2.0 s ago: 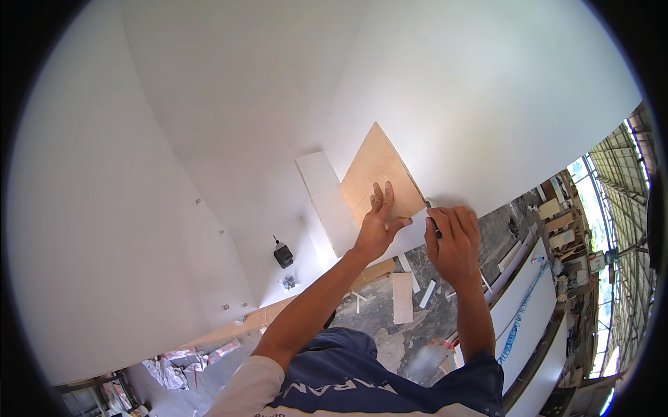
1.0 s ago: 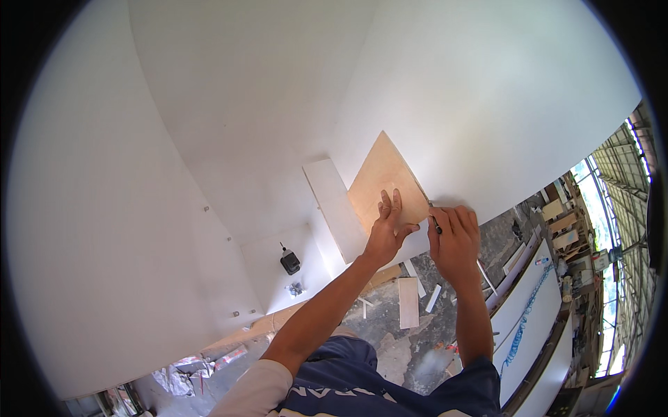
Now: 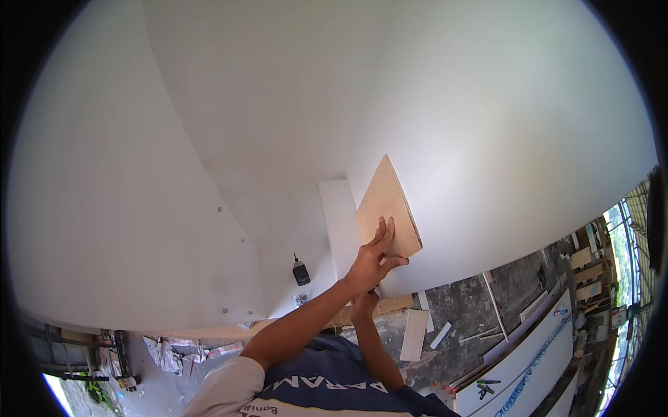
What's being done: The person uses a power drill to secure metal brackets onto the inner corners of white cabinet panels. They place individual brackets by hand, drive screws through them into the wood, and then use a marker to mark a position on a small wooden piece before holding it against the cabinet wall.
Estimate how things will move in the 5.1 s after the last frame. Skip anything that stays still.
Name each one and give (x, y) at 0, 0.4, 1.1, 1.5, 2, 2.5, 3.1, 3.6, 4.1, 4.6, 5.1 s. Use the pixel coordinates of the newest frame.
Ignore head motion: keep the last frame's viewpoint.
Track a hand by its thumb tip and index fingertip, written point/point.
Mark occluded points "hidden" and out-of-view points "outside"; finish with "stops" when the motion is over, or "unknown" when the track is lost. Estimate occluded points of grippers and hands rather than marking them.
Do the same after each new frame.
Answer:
small plywood piece: (387, 208) (376, 192) (375, 171) (375, 169) (376, 165) (371, 162) (372, 163) (379, 165) (369, 164) (359, 154) (270, 241)
narrow white board: (340, 227) (340, 227) (340, 227) (340, 227) (340, 227) (340, 227) (340, 227) (340, 227) (340, 227) (343, 247) (336, 311)
black marker pen: (375, 298) (371, 293) (375, 294) (384, 272) (405, 215) (393, 145) (395, 191) (396, 235) (363, 276) (343, 300) (367, 337)
left hand: (406, 262)/(391, 218) (394, 232)/(378, 192) (394, 206)/(378, 169) (395, 204)/(379, 168) (395, 205)/(378, 168) (399, 204)/(381, 167) (399, 205)/(383, 169) (395, 204)/(379, 168) (386, 201)/(372, 172) (367, 193)/(352, 165) (264, 279)/(263, 279)
right hand: (360, 279)/(360, 287) (360, 283)/(358, 289) (367, 283)/(366, 288) (380, 301)/(375, 298) (399, 210)/(399, 203) (389, 144)/(387, 137) (387, 146)/(385, 137) (390, 229)/(390, 229) (362, 291)/(361, 292) (349, 279)/(351, 282) (351, 336)/(357, 330)

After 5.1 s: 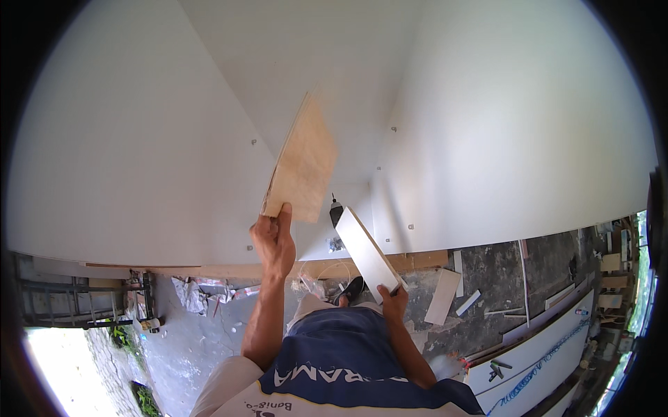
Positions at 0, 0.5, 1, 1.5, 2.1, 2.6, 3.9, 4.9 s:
small plywood piece: (303, 162) (302, 224) (303, 217) (299, 213) stops
narrow white board: (368, 253) (361, 257) (360, 230) (360, 219) stops
black marker pen: (397, 290) (376, 293) (364, 266) (360, 251) (367, 256) (354, 249) stops
left hand: (290, 205)/(289, 205) (299, 247)/(298, 248) (301, 232)/(299, 231) (294, 225)/(289, 221) (314, 249)/(309, 246) (283, 272)/(282, 269) (334, 246)/(335, 238) (336, 248)/(334, 238)
right hand: (380, 286)/(387, 280) (369, 287)/(376, 284) (367, 254)/(371, 254) (367, 239)/(367, 241) (366, 255)/(363, 256) (359, 251)/(357, 245) (343, 243)/(339, 239) (345, 238)/(346, 236)

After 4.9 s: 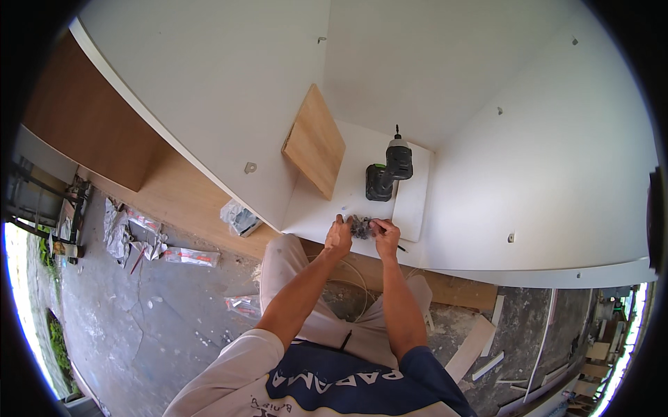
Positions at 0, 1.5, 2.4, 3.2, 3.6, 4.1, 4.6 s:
small metal brackets: hidden (364, 252) (380, 281) (351, 275) (352, 270) (335, 269) (328, 272)
left hand: (346, 235)/(350, 218) (341, 254)/(341, 252) (365, 214)/(364, 212) (350, 278)/(353, 271) (351, 272)/(350, 264) (338, 272)/(336, 266) (330, 274)/(328, 267)
right hand: (369, 223)/(371, 220) (372, 251)/(367, 250) (389, 281)/(384, 278) (359, 273)/(355, 279) (358, 269)/(357, 275) (364, 215)/(369, 218) (362, 219)/(363, 216)

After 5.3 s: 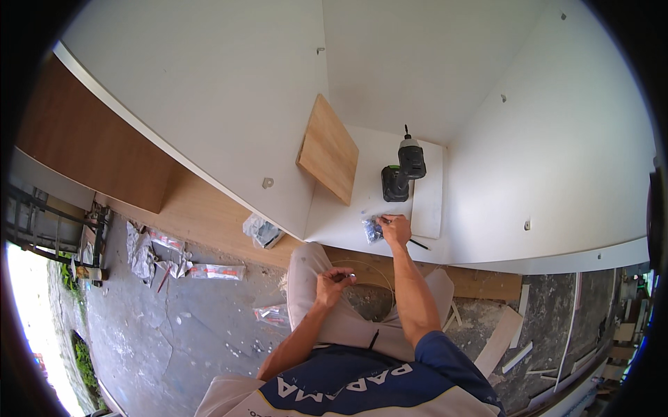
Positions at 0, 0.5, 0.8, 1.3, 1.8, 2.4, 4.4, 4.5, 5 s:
small metal brackets: (352, 276) (350, 271) (382, 245) (410, 246) (416, 233) (423, 217) stops
left hand: (353, 279)/(351, 272) (350, 270)/(350, 264) (372, 248)/(370, 241) (375, 261)/(375, 255) (279, 241)/(280, 235) (269, 226)/(268, 220) (341, 228)/(342, 224) (342, 226)/(344, 219) (337, 228)/(337, 218)
right hand: (377, 220)/(383, 218) (391, 214)/(391, 215) (399, 233)/(391, 231) (411, 236)/(406, 234) (428, 221)/(429, 213) (429, 229)/(432, 220) (427, 232)/(426, 228) stops

